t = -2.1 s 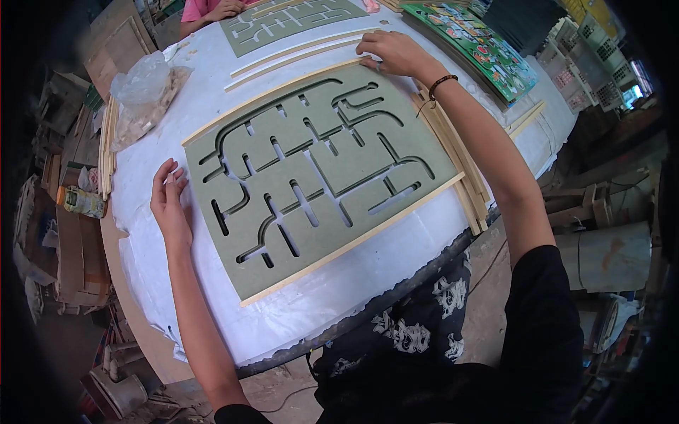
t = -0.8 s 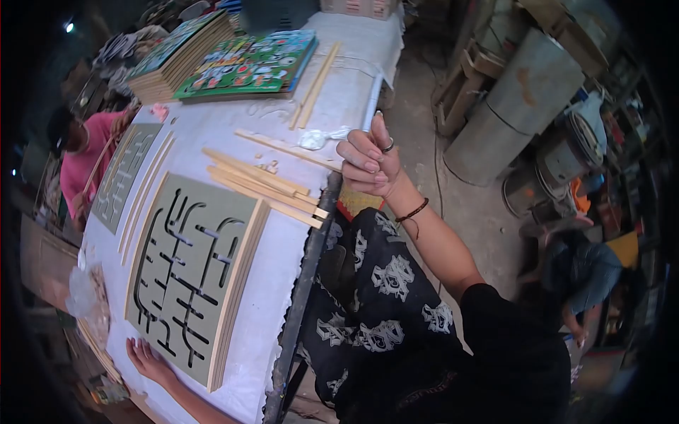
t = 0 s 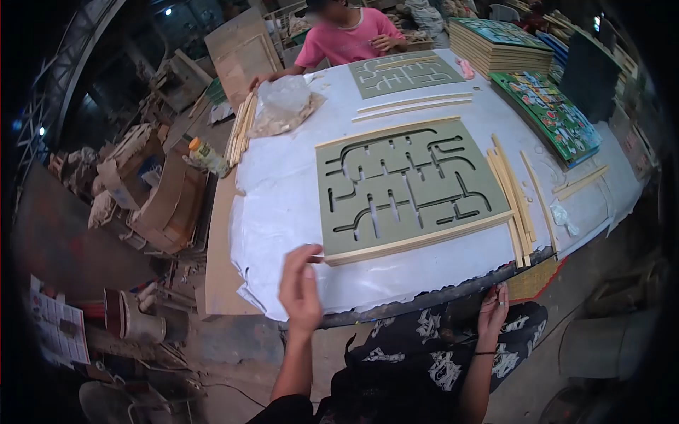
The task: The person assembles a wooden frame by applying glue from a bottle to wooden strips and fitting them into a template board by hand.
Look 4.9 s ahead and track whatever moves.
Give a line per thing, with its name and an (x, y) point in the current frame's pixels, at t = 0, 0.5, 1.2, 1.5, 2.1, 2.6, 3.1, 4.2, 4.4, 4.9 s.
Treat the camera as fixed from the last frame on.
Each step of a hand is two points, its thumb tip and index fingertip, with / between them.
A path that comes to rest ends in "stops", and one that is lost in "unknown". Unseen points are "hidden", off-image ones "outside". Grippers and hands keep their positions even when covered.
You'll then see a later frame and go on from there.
long wooden strip: (540, 198) (540, 198) (540, 198) (540, 198) (540, 198) (540, 198) (540, 198) (544, 206) (543, 205) (549, 218)
long wooden strip: (542, 197) (542, 197) (542, 197) (542, 197) (542, 197) (542, 197) (542, 197) (546, 205) (545, 204) (551, 217)
left hand: (308, 267)/(316, 249) (422, 347)/(446, 339) (469, 354)/(489, 349) (466, 354)/(488, 346) (447, 373)/(456, 382) outside outside (458, 364)/(484, 352) (459, 366)/(487, 354) (508, 323)/(518, 316)
right hand: (505, 289)/(505, 280) (537, 284)/(534, 280) (567, 259)/(562, 254) (542, 272)/(538, 270) (520, 274)/(514, 273) (506, 274)/(506, 276) (518, 278)/(519, 275) (556, 260)/(568, 256) (553, 253)/(563, 251) (559, 267)/(568, 266)

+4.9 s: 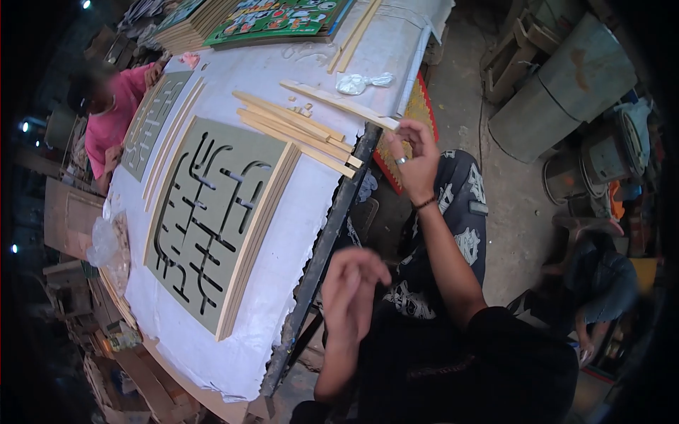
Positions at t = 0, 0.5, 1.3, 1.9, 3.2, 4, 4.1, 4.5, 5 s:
long wooden strip: (337, 104) (359, 137) (249, 213) (184, 307) (216, 273) stops
long wooden strip: (338, 101) (361, 132) (250, 207) (182, 301) (214, 267) stops
white glue pouch: (361, 83) (361, 83) (361, 83) (371, 76) (328, 275) (332, 285) (330, 271) (329, 275) (333, 265)
left hand: (355, 275)/(365, 252) (386, 175)/(395, 162) (281, 242)/(280, 207) (190, 328)/(178, 302) (216, 304)/(205, 276) (222, 311)/(207, 281) (222, 308)/(207, 279) (224, 305)/(211, 274) (224, 301)/(213, 271)
right hand: (387, 137)/(398, 124) (418, 179)/(433, 168) (364, 226)/(376, 169) (362, 83)/(366, 65) (318, 290)/(303, 265) (325, 295)/(311, 270) (326, 285)/(313, 262) (325, 279)/(310, 261) (327, 276)/(314, 256)

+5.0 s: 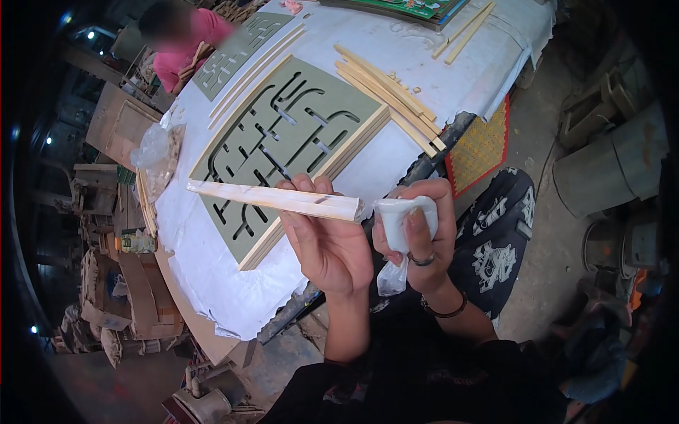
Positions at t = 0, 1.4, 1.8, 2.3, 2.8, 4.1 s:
long wooden strip: (272, 201) (397, 177) (402, 188) (402, 187) (405, 198) (392, 202)
long wooden strip: (273, 195) (405, 176) (411, 186) (411, 185) (414, 195) (401, 201)
white glue pouch: (406, 223) hidden hidden hidden hidden (278, 47)
left hand: (289, 218)/(287, 186) (404, 234)/(397, 215) (405, 233)/(399, 214) stops
right hand: (411, 222)/(399, 203) (121, 99)/(233, 81) (118, 70)/(240, 59) (98, 94)/(251, 79) (115, 99)/(239, 83) (256, 44)/(314, 64)

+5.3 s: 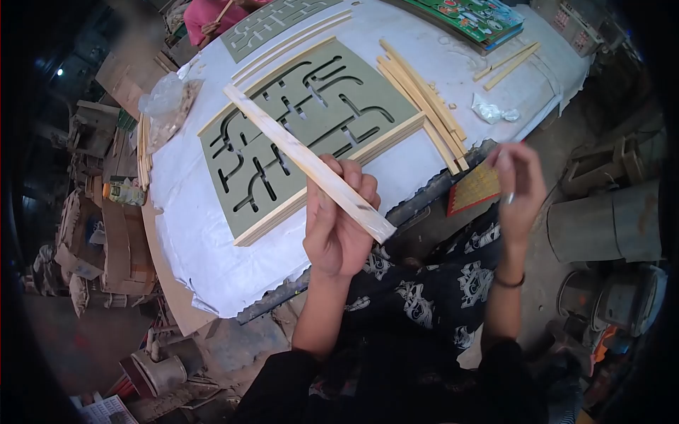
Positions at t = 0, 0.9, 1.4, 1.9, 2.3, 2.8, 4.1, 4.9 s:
long wooden strip: (303, 163) (253, 178) (289, 163) (293, 157) (299, 164) (305, 154) (319, 166) (275, 182)
long wooden strip: (309, 158) (254, 171) (291, 157) (297, 152) (305, 160) (311, 150) (328, 162) (326, 155)
left hand: (325, 199)/(334, 166) (308, 200)/(305, 176) (336, 194)/(332, 167) (316, 194)/(324, 177) (320, 205)/(325, 188) (334, 210)/(334, 196) (339, 217)/(340, 205) (295, 236)/(304, 223)
right hand: (498, 160)/(499, 146) (371, 227)/(362, 190) (374, 212)/(393, 187) (362, 229)/(384, 204) (397, 233)/(378, 221) (368, 211)/(357, 204) (367, 223)/(362, 213) (369, 214)/(365, 205)

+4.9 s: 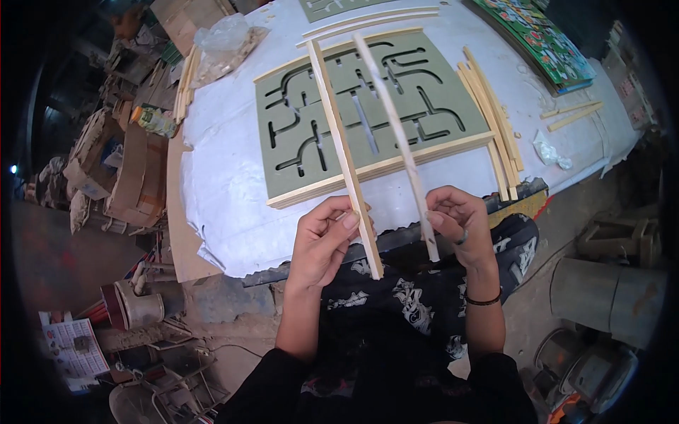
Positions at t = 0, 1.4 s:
long wooden strip: (343, 154) (230, 218)
long wooden strip: (402, 143) (389, 154)
left hand: (349, 216)/(360, 205) (230, 238)/(233, 236)
right hand: (427, 216)/(425, 205) (412, 233)/(407, 219)

